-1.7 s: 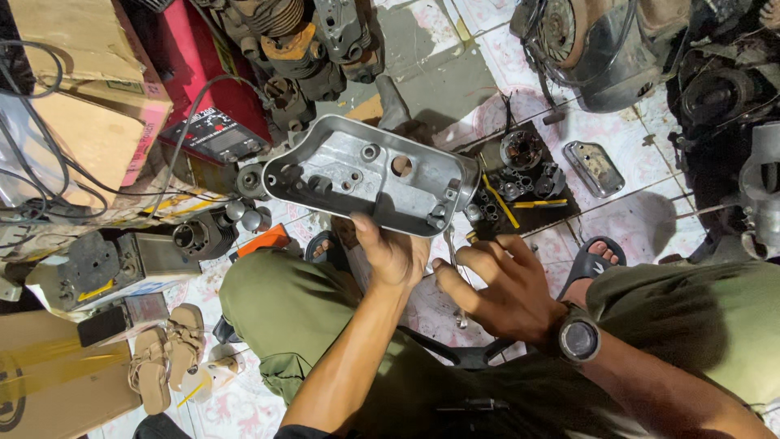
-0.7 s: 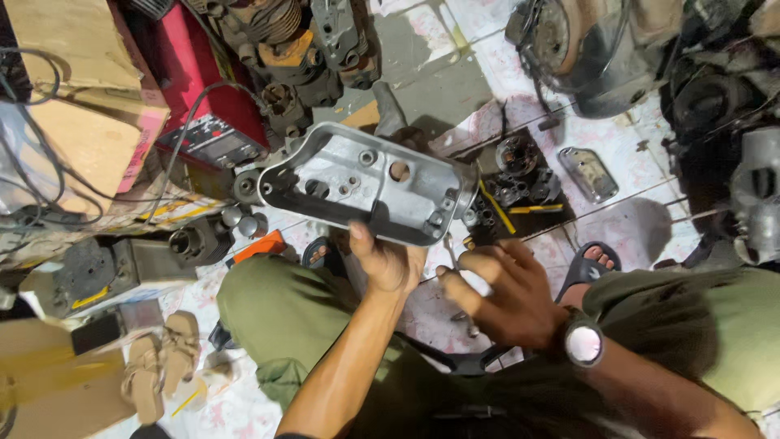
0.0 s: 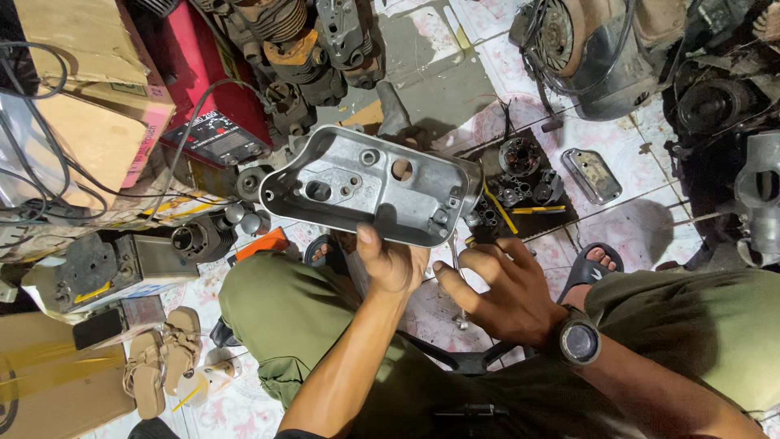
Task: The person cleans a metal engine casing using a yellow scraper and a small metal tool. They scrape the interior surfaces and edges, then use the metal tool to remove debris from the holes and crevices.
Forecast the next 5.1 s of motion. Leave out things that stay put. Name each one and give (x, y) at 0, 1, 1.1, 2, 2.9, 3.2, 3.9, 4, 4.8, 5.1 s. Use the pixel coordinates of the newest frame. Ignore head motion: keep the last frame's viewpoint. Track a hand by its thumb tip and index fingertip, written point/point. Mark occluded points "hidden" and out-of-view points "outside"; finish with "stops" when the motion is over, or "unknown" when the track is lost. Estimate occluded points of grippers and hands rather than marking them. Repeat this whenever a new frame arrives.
small steel wrench: (457, 272) (464, 272) (464, 271) (471, 274) (512, 247) (469, 273) (470, 271) (478, 271) (467, 274) (460, 273)
left hand: (375, 234)/(388, 181) (373, 227)/(392, 175) (367, 223)/(388, 172) (372, 224)/(398, 173) (366, 228)/(382, 175) (372, 224)/(390, 168) (381, 234)/(398, 185) (380, 235)/(396, 188) (358, 223)/(391, 171) (364, 219)/(383, 167)
right hand: (461, 292)/(438, 278) (461, 291)/(446, 275) (457, 288)/(442, 271) (467, 287)/(453, 276) (509, 253)/(484, 245) (469, 289)/(448, 272) (460, 282)/(447, 270) (462, 280)/(453, 267) (464, 291)/(447, 281) (464, 297)/(440, 282)

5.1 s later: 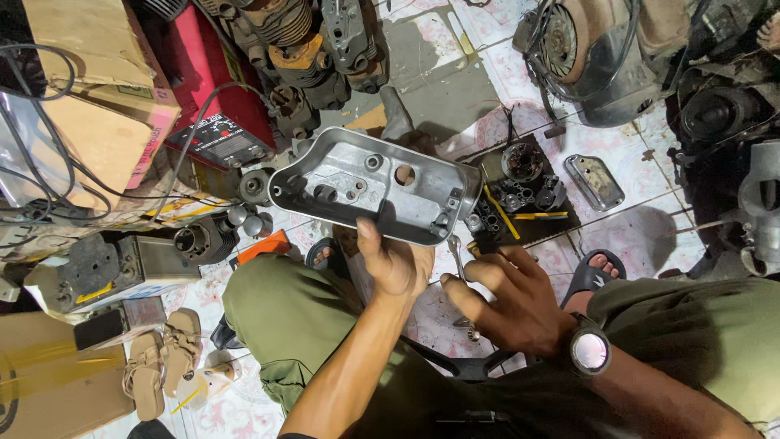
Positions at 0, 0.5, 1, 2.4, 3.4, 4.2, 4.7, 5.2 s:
silver metal engine casing: (372, 188) (376, 189) (383, 200) (381, 199) (375, 195) stops
small steel wrench: (463, 279) (465, 278) (504, 233) (500, 227) (462, 283) (490, 274) (528, 236) (472, 282)
left hand: (368, 224)/(388, 172) (383, 231)/(399, 180) (384, 247)/(389, 201) (381, 244)/(391, 198) (383, 241)/(394, 188) (387, 243)/(399, 196) (375, 238)/(384, 185) (384, 236)/(390, 183)
right hand: (468, 304)/(444, 288) (467, 300)/(445, 285) (509, 227)/(498, 245) (510, 221)/(503, 254) (452, 305)/(442, 288) (477, 281)/(468, 264) (535, 240)/(504, 257) (471, 299)/(457, 281)

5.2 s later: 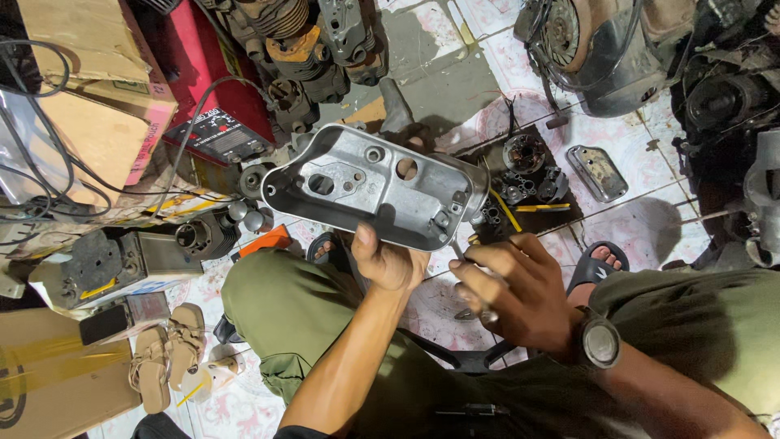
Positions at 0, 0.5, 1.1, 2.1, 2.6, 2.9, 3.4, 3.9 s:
small steel wrench: (470, 276) (505, 220) (480, 274) (508, 236) (493, 273) (484, 273) (506, 262) (480, 275)
left hand: (381, 231)/(387, 177) (383, 234)/(394, 184) (381, 229)/(392, 177) (384, 240)/(395, 194) (368, 228)/(380, 174) (376, 232)/(384, 181) (368, 229)/(377, 177) (392, 240)/(404, 203)
right hand: (469, 293)/(455, 275) (513, 212)/(498, 235) (477, 290)/(461, 272) (509, 240)/(493, 252) (487, 289)/(473, 268) (484, 281)/(463, 264) (514, 267)/(491, 258) (470, 281)/(460, 265)

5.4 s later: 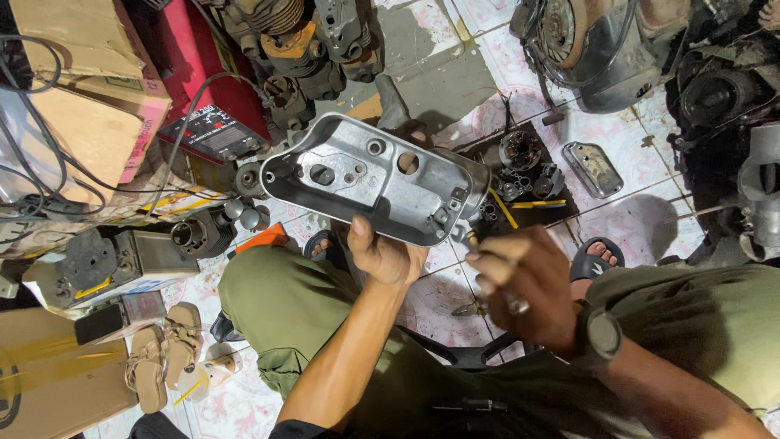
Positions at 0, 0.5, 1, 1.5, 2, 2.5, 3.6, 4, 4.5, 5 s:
small steel wrench: (490, 268) (466, 275) (510, 221) (467, 273) (515, 213) (480, 272) (492, 262) (504, 262) (474, 272) (484, 284)
left hand: (365, 224)/(376, 173) (385, 230)/(397, 180) (363, 227)/(375, 177) (381, 229)/(394, 174) (376, 227)/(384, 181) (384, 227)/(395, 177) (377, 229)/(389, 180) (359, 218)/(374, 168) (373, 225)/(383, 174) (364, 222)/(374, 171)
right hand: (485, 276)/(475, 264) (457, 292)/(445, 275) (534, 223)/(498, 224) (462, 292)/(449, 278) (534, 213)/(504, 228) (474, 289)/(455, 270) (485, 265)/(469, 259) (509, 273)/(487, 260) (475, 275)/(460, 266) (475, 304)/(466, 285)

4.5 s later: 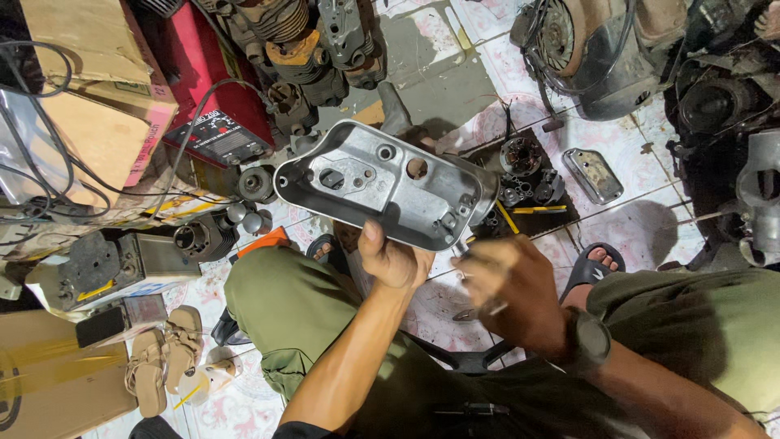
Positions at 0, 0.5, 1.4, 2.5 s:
silver metal engine casing: (383, 185) (378, 181) (370, 171) (388, 176)
small steel wrench: (477, 274) (485, 286) (446, 266) (478, 227)
left hand: (376, 228)/(387, 178) (368, 225)/(378, 174) (370, 208)/(382, 170) (368, 209)/(404, 170)
right hand: (477, 277)/(463, 269) (477, 306)/(468, 287) (449, 289)/(436, 279) (490, 221)/(482, 248)

